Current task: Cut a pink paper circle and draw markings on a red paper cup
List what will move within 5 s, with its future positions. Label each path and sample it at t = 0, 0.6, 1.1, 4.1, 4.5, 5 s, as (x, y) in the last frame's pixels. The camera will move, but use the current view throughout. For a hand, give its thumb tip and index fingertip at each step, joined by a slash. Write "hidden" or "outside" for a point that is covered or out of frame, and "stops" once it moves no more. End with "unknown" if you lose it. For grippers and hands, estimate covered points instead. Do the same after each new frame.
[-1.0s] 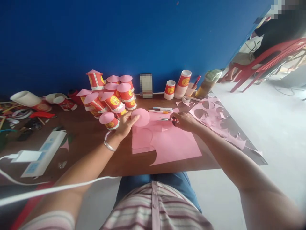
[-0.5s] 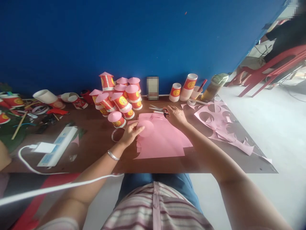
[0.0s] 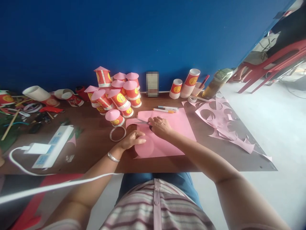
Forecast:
pink paper circle: (144, 146) (146, 144) (147, 145) (147, 143) (148, 143) (151, 127)
black-handled scissors: (148, 123) (185, 116) (151, 122) (155, 114) (189, 106) (171, 119)
left hand: (146, 143)/(140, 144) (148, 140)/(147, 141) (149, 142)/(145, 143) (150, 139)/(144, 141) (149, 138)/(139, 140) unknown
right hand: (151, 124)/(149, 123) (189, 120)/(185, 116) (154, 124)/(152, 119) (161, 115)/(155, 113) (189, 106)/(186, 102) (176, 121)/(172, 119)

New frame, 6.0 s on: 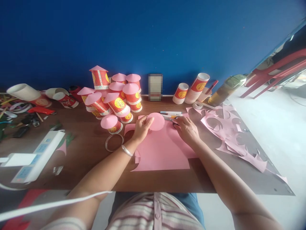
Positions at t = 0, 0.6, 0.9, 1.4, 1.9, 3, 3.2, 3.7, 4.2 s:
pink paper circle: (155, 121) (155, 122) (160, 126) (161, 126) (156, 122) stops
black-handled scissors: (173, 120) (177, 119) (169, 123) (171, 123) (174, 126) (173, 132) stops
left hand: (154, 118)/(148, 125) (154, 118)/(146, 125) (159, 122)/(147, 127) (162, 128)/(158, 128) (157, 122)/(153, 125) (156, 122)/(157, 122) stops
right hand: (176, 124)/(173, 121) (180, 124)/(177, 118) (165, 129)/(168, 121) (165, 129)/(169, 123) (170, 129)/(170, 124) (172, 136)/(169, 132) stops

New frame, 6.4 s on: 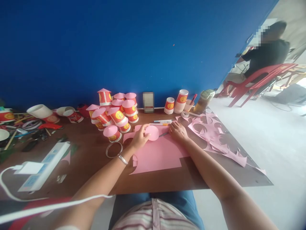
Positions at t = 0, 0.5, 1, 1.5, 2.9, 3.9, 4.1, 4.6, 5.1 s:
white glue stick: (164, 123) (164, 123) (162, 118) (145, 129) (146, 128) (145, 128) (144, 128) (151, 125) (151, 126)
left hand: (149, 134)/(149, 126) (146, 135)/(148, 132) (145, 134)/(146, 131) (145, 131)/(146, 129) (144, 130)/(145, 129) (145, 130)/(145, 129) (145, 130)/(145, 129) (143, 129)/(145, 129) (140, 132)/(142, 128)
right hand: (170, 127)/(168, 129) (167, 122)/(165, 121) (166, 121)/(164, 119) (156, 125)/(152, 120) (159, 114)/(151, 106) (158, 111)/(151, 105) (154, 113)/(153, 115) (154, 121)/(159, 128) (155, 122)/(160, 130)

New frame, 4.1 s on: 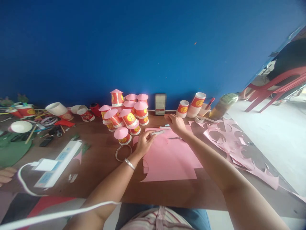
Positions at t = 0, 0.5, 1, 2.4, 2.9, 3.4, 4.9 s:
white glue stick: (157, 133) (166, 131) (166, 132) (162, 136) stops
white charging cable: (60, 214) (60, 214) (60, 214) (60, 214) (60, 214) hidden (77, 210)
left hand: (156, 134)/(156, 132) (155, 133)/(156, 133) (151, 135)/(153, 131) (136, 150)/(136, 152) unknown
right hand: (166, 116)/(165, 117) (167, 126)/(172, 133) (169, 127)/(173, 135) (166, 133)/(167, 137) stops

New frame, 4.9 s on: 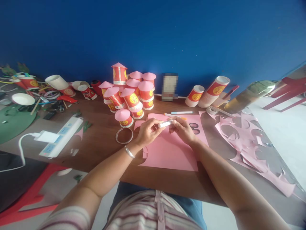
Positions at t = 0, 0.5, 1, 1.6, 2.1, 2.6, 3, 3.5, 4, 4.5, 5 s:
white glue stick: (166, 124) (166, 125) (166, 126) (166, 125) (173, 119) (178, 117) (174, 120) (175, 121) (176, 118) (169, 121) (170, 121)
left hand: (164, 127)/(162, 125) (164, 128)/(162, 127) (164, 127)/(162, 126) (164, 127)/(162, 125) (157, 123)/(155, 120) (155, 125)/(160, 125) (155, 127)/(161, 126) (155, 128)/(160, 130) stops
right hand: (172, 120)/(169, 125) (171, 120)/(174, 134) (170, 121)/(172, 130) (170, 121)/(173, 132) (180, 115)/(180, 119) (180, 113)/(183, 117) (168, 121)/(172, 122) (176, 116)/(179, 119) (176, 114)/(179, 116) (165, 122)/(168, 122) (168, 121)/(169, 121)

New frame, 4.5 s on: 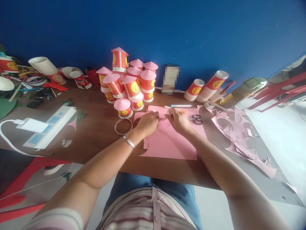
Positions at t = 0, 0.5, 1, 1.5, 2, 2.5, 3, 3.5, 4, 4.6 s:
white glue stick: (170, 113) (170, 114) (173, 109) (169, 114) (171, 109) (178, 108) (187, 107) (174, 118) (170, 120) (170, 118)
left hand: (156, 120)/(160, 122) (156, 120)/(158, 122) (155, 120)/(158, 122) (157, 120)/(160, 120) (156, 120)/(158, 121) (156, 120)/(159, 121) (155, 121)/(158, 122) (170, 126)/(168, 115) (172, 122)/(164, 122) (171, 118)/(160, 123)
right hand: (165, 114)/(168, 115) (168, 113)/(169, 114) (173, 111)/(175, 111) (165, 114)/(167, 113) (173, 112)/(174, 111) unknown

